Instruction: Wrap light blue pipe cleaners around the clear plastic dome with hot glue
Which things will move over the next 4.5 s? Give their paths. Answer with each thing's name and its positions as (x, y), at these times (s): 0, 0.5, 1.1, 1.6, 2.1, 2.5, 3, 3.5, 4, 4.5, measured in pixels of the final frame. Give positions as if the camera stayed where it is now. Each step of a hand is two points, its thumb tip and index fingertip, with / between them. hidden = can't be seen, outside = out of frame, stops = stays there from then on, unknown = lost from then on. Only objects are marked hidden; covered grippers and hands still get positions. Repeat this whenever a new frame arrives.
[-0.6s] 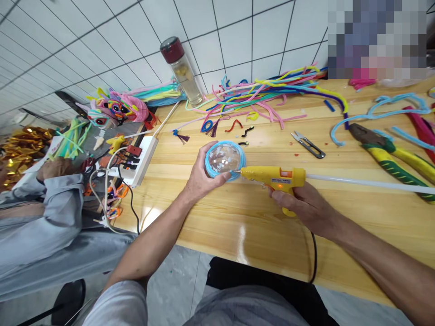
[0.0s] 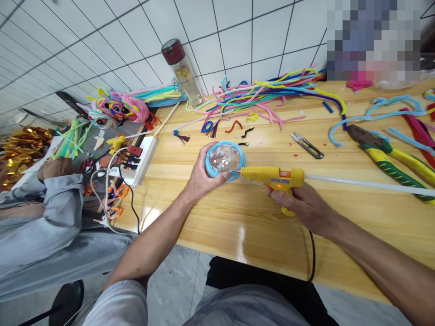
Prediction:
clear plastic dome wrapped in light blue pipe cleaners: (225, 160) (225, 161) (225, 160) (225, 160) (225, 160) (225, 160) (225, 159) (225, 159) (225, 160) (106, 132)
yellow hot glue gun: (279, 179) (279, 178) (280, 178) (280, 179) (280, 178) (280, 178) (281, 177) (281, 177) (283, 178) (219, 168)
left hand: (231, 176)/(218, 143) (232, 177)/(219, 144) (231, 176)/(217, 144) (230, 175)/(218, 144) (230, 174)/(217, 144) (231, 174)/(218, 144) (231, 173)/(218, 143) (231, 173)/(218, 143) (231, 173)/(218, 144) (101, 144)/(96, 120)
right hand: (268, 192)/(271, 200) (268, 192)/(272, 200) (268, 192)/(272, 199) (269, 191)/(274, 201) (268, 192)/(275, 200) (268, 192)/(277, 201) (269, 192)/(278, 200) (268, 191)/(278, 200) (268, 191)/(275, 200) (224, 182)/(224, 168)

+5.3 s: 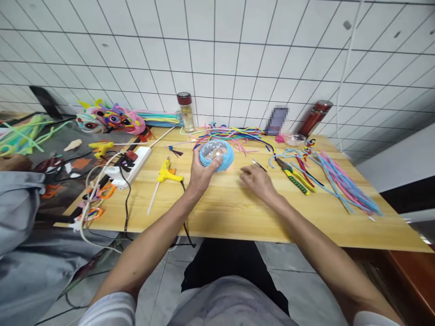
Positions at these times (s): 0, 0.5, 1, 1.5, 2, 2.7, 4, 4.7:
clear plastic dome wrapped in light blue pipe cleaners: (216, 155) (228, 167) (228, 168) (229, 169) (230, 169) (231, 170) (231, 170) (221, 160)
small black thread snips: (259, 166) (255, 163) (249, 172) (248, 176) (244, 176) (243, 176) (243, 177) (243, 182)
left hand: (219, 158)/(207, 146) (233, 170)/(220, 158) (234, 172)/(221, 159) (235, 173)/(221, 160) (236, 174)/(223, 160) (236, 174)/(223, 159) (236, 176)/(223, 160) (225, 163)/(212, 151)
right hand: (242, 175)/(240, 170) (259, 165)/(258, 166) (250, 175)/(247, 174) (248, 177)/(246, 178) (245, 177)/(245, 180) (245, 177)/(244, 180) (244, 179)/(242, 180) (245, 177)/(244, 172)

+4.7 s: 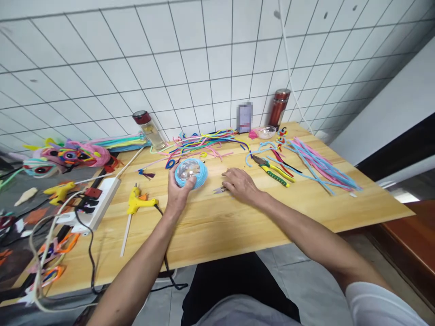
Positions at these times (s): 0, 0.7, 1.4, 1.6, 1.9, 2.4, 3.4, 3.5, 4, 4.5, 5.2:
clear plastic dome wrapped in light blue pipe cleaners: (191, 173) (220, 179) (248, 187) (246, 189) (236, 189) (227, 191) (197, 172) (206, 175) (214, 188) stops
small black thread snips: (221, 189) hidden hidden hidden hidden hidden (230, 186) stops
light blue pipe cleaner: hidden hidden hidden hidden hidden hidden hidden hidden (307, 161) (291, 151) (265, 195)
left hand: (194, 176)/(180, 166) (226, 192)/(208, 162) (252, 200)/(238, 168) (252, 204)/(237, 172) (240, 201)/(228, 173) (231, 196)/(218, 177) (202, 174)/(186, 164) (209, 176)/(195, 166) (217, 189)/(205, 177) (215, 191)/(202, 176) (219, 194)/(206, 176)
right hand: (223, 183)/(221, 178) (221, 199)/(230, 161) (247, 207)/(257, 173) (247, 207)/(258, 175) (236, 206)/(246, 175) (225, 209)/(237, 177) (320, 174)/(316, 170) (312, 174)/(307, 171) (308, 158)/(304, 160) (283, 160)/(281, 157) (272, 206)/(260, 209)

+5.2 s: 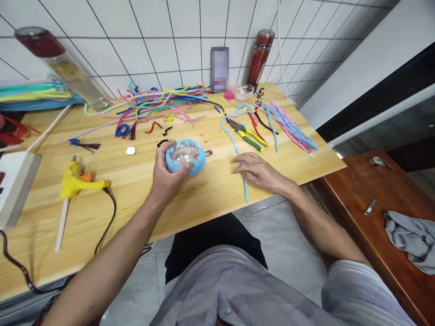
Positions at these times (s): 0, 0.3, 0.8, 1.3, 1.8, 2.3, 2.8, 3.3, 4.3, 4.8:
clear plastic dome wrapped in light blue pipe cleaners: (186, 158) (186, 157) (181, 153) (176, 158) (173, 158) (168, 155) (169, 155) (173, 158) stops
light blue pipe cleaner: (240, 161) (245, 172) (221, 148) (227, 138) (229, 136) (213, 133) (229, 94) (221, 136) (225, 143) (225, 143)
left hand: (191, 164)/(174, 144) (192, 164)/(174, 143) (186, 156)/(169, 139) (183, 163)/(164, 145) (181, 163)/(161, 146) (175, 160)/(156, 144) (174, 161)/(157, 142) (180, 165)/(164, 143) (180, 166)/(164, 146) (183, 165)/(164, 146)
right hand: (246, 171)/(235, 175) (246, 192)/(244, 194) (213, 153)/(210, 152) (195, 150)/(194, 153) (195, 152)/(189, 153) (206, 136)/(198, 139) (237, 92)/(228, 91) (191, 151)/(190, 156) (191, 156)/(188, 161) (190, 158)/(187, 164)

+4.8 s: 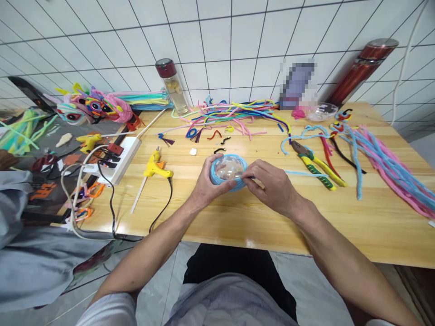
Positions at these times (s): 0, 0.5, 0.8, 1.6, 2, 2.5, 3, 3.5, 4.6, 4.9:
light blue pipe cleaner: (291, 172) (289, 174) (288, 175) (290, 179) (292, 178) (289, 177) (286, 177) (289, 179) stops
left hand: (237, 182)/(221, 156) (237, 183)/(224, 158) (238, 187)/(227, 160) (235, 183)/(227, 161) (237, 186)/(226, 158) (227, 174)/(226, 159) (235, 182)/(227, 159) (232, 182)/(224, 160) (232, 183)/(228, 162) (229, 181)/(228, 163)
right hand: (246, 176)/(241, 181) (248, 179)/(236, 180) (247, 180)/(236, 186) (246, 185)/(237, 185) (246, 183)/(239, 183) (243, 182)/(238, 182) (241, 183)/(236, 183) (244, 182)/(238, 184) (238, 191)/(235, 184) (241, 187)/(234, 183)

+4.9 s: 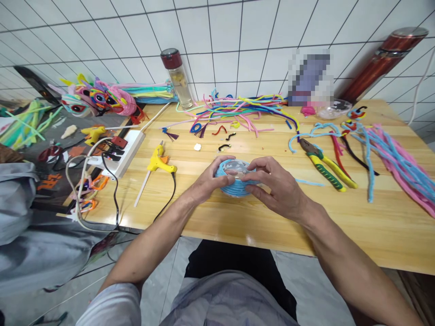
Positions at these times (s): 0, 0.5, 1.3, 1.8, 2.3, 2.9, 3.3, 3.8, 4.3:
light blue pipe cleaner: (299, 180) (303, 184) (302, 188) (300, 187) (297, 188) (300, 190) (304, 185) (305, 185) (300, 196)
left hand: (235, 178)/(234, 160) (237, 182)/(236, 163) (232, 170)/(234, 162) (234, 171)/(233, 155) (237, 173)/(228, 156) (234, 168)/(229, 157) (234, 169)/(229, 159) (235, 170)/(231, 160) (228, 165)/(232, 159)
right hand: (248, 184)/(241, 180) (254, 182)/(243, 185) (243, 194)/(242, 179) (240, 189)/(241, 175) (237, 188)/(236, 174) (241, 185)/(239, 173) (254, 174)/(245, 177) (255, 176)/(241, 177) (238, 195)/(238, 176)

